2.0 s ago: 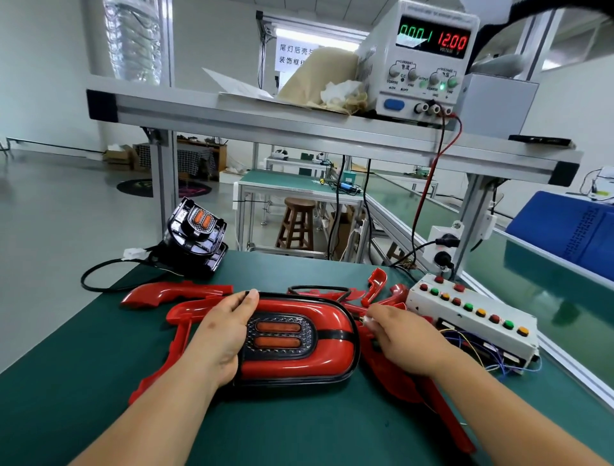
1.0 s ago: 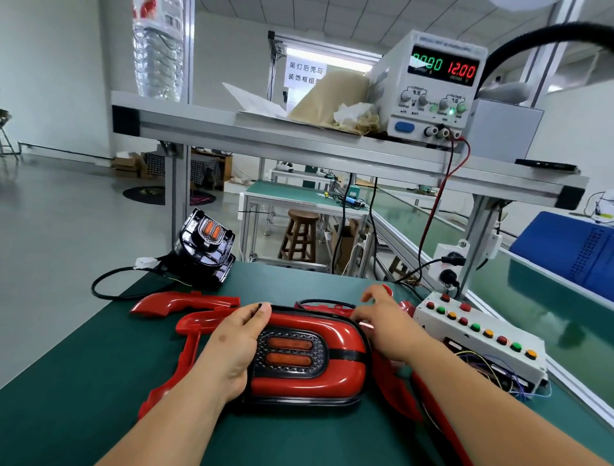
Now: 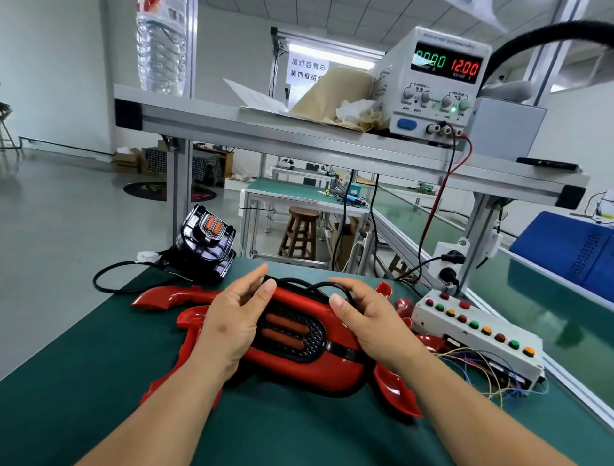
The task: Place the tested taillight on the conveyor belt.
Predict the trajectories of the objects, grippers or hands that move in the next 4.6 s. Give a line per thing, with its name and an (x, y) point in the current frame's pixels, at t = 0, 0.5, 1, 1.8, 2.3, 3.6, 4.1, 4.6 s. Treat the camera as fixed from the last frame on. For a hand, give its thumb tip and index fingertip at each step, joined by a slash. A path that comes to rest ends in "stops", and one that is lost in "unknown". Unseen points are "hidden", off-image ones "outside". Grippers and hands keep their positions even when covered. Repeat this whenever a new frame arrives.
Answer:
red taillight with black cable: (302, 338) (365, 287) outside outside outside hidden hidden hidden
left hand: (274, 282)/(270, 262) (334, 288)/(376, 294) outside outside outside unknown
right hand: (331, 296)/(325, 279) (412, 280)/(401, 275) outside outside outside unknown

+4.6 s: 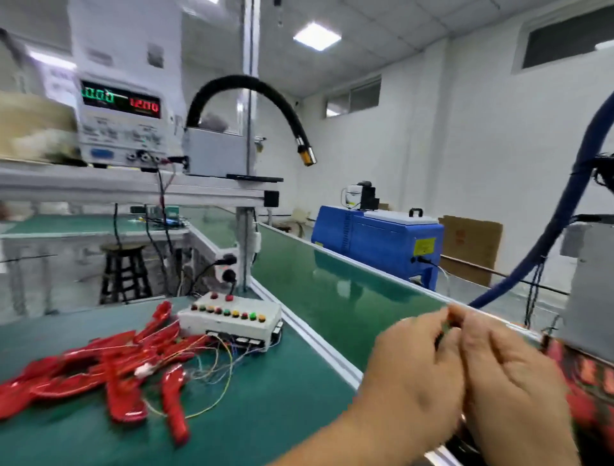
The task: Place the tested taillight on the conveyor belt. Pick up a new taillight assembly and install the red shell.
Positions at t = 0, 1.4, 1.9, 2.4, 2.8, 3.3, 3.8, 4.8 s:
black taillight assembly with cable: hidden outside outside outside outside outside (13, 393) outside

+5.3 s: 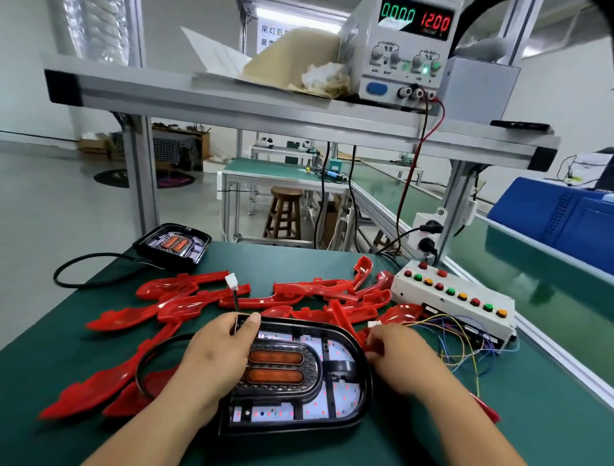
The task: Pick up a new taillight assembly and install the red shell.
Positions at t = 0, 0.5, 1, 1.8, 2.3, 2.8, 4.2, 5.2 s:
black taillight assembly with cable: (290, 375) (290, 376) (291, 376) (287, 374) (287, 376) (289, 372) (288, 365) (303, 360)
curved red shell piece: (347, 327) (303, 338) (310, 319) (305, 334) (303, 336) (302, 330) (301, 325) (314, 323)
left hand: (256, 307)/(265, 330) (242, 280)/(274, 321) (269, 314)/(269, 313) (268, 328)/(272, 326) (265, 337)/(276, 323) (267, 326)/(281, 306) (254, 305)/(261, 301) (126, 348)/(138, 337)
right hand: (366, 349)/(368, 350) (350, 333)/(317, 312) (328, 328)/(321, 298) (327, 352)/(320, 324) (329, 358)/(326, 320) (332, 343)/(325, 324) (328, 337)/(318, 321) (335, 334)/(328, 318)

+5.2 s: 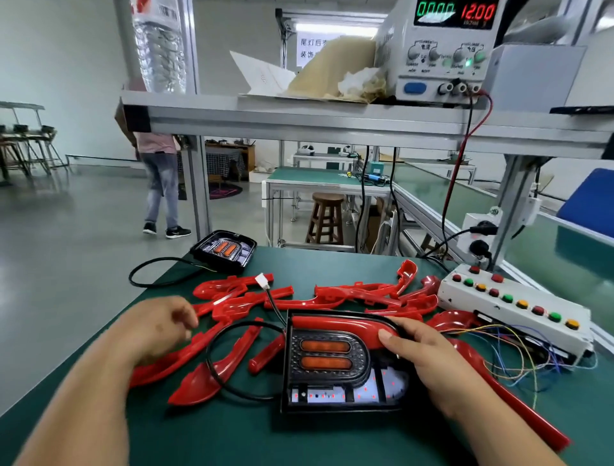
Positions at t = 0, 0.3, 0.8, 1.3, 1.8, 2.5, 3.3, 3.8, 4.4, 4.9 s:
black taillight assembly with cable: (343, 361) (347, 360) (352, 354) (349, 356) (349, 356) (346, 353) (348, 311) (349, 307) (350, 314) (352, 359)
curved red shell piece: (350, 328) (350, 328) (350, 328) (350, 328) (350, 328) (350, 328) (355, 283) (357, 277) (357, 285) (354, 328)
curved red shell piece: (215, 373) (223, 374) (199, 307) (356, 289) (406, 320) (365, 377) (362, 334) (360, 331) (358, 337) (366, 385)
left hand: (186, 340)/(195, 331) (228, 377)/(223, 351) (162, 311)/(176, 289) (318, 281)/(322, 275) (285, 271)/(300, 262) (328, 355)/(296, 335) (328, 322)/(313, 269) (322, 335)/(309, 268) (305, 336)/(314, 289) (305, 402)/(300, 304)
right hand: (376, 337)/(368, 321) (379, 334)/(375, 317) (383, 328)/(378, 316) (385, 306)/(381, 289) (432, 301)/(417, 293) (376, 354)/(375, 349) (396, 330)/(383, 305) (396, 323)/(383, 297) (385, 329)/(379, 306) (393, 329)/(392, 349)

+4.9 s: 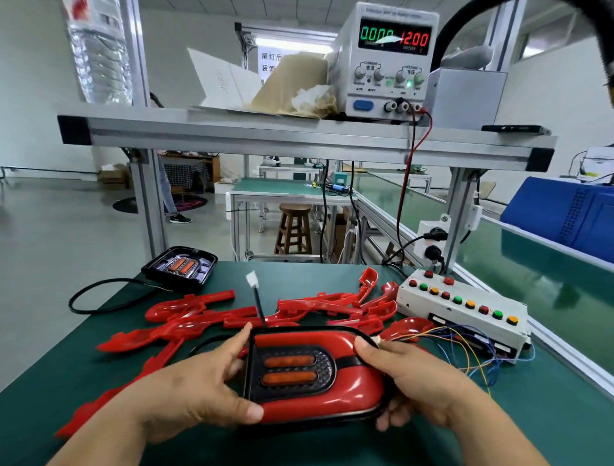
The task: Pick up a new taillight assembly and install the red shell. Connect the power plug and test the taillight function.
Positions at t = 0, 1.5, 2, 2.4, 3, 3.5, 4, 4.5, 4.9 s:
black taillight assembly with cable: (312, 375) (313, 386) (313, 386) (313, 386) (313, 386) (313, 386) (313, 386) (312, 380) (297, 348)
curved red shell piece: (315, 341) (322, 351) (322, 351) (322, 351) (322, 351) (322, 351) (322, 351) (324, 347) (306, 317)
curved red shell piece: (324, 401) (325, 414) (325, 414) (325, 414) (325, 414) (325, 414) (325, 414) (323, 409) (310, 369)
white test plug with colored wires: (376, 340) (373, 310) (392, 290) (397, 288) (378, 305) (376, 306) (367, 312) (369, 322) (369, 322)
left hand: (262, 427)/(259, 321) (289, 255)/(287, 228) (354, 267)/(363, 264) (374, 294)/(379, 286) (364, 313)/(379, 285) (367, 316)/(376, 291) (322, 290)/(331, 267) (267, 337)/(268, 363) (245, 318)/(251, 340)
right hand: (350, 340)/(353, 360) (373, 309)/(378, 315) (393, 295)/(396, 297) (396, 290)/(402, 294) (383, 305)/(382, 305) (390, 302)/(390, 313) (378, 311)/(381, 323) (391, 318)/(389, 302) (383, 284)/(399, 287)

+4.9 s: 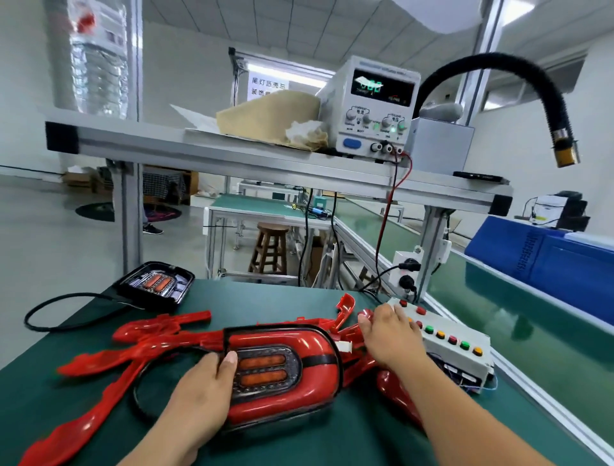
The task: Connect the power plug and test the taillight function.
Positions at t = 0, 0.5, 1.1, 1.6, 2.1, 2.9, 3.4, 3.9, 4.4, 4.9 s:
left hand: (225, 342)/(229, 366) (231, 342)/(238, 364) (231, 341)/(242, 359) (232, 344)/(240, 367) (234, 344)/(245, 363) (234, 344)/(244, 363) (234, 342)/(242, 363) stops
right hand: (362, 312)/(376, 315) (358, 321)/(381, 311) (353, 333)/(369, 315) (352, 330)/(370, 310) (352, 330)/(371, 312) (416, 348)/(451, 342) (413, 335)/(443, 341) (368, 328)/(402, 316) (368, 327)/(400, 315) (352, 320)/(378, 318)

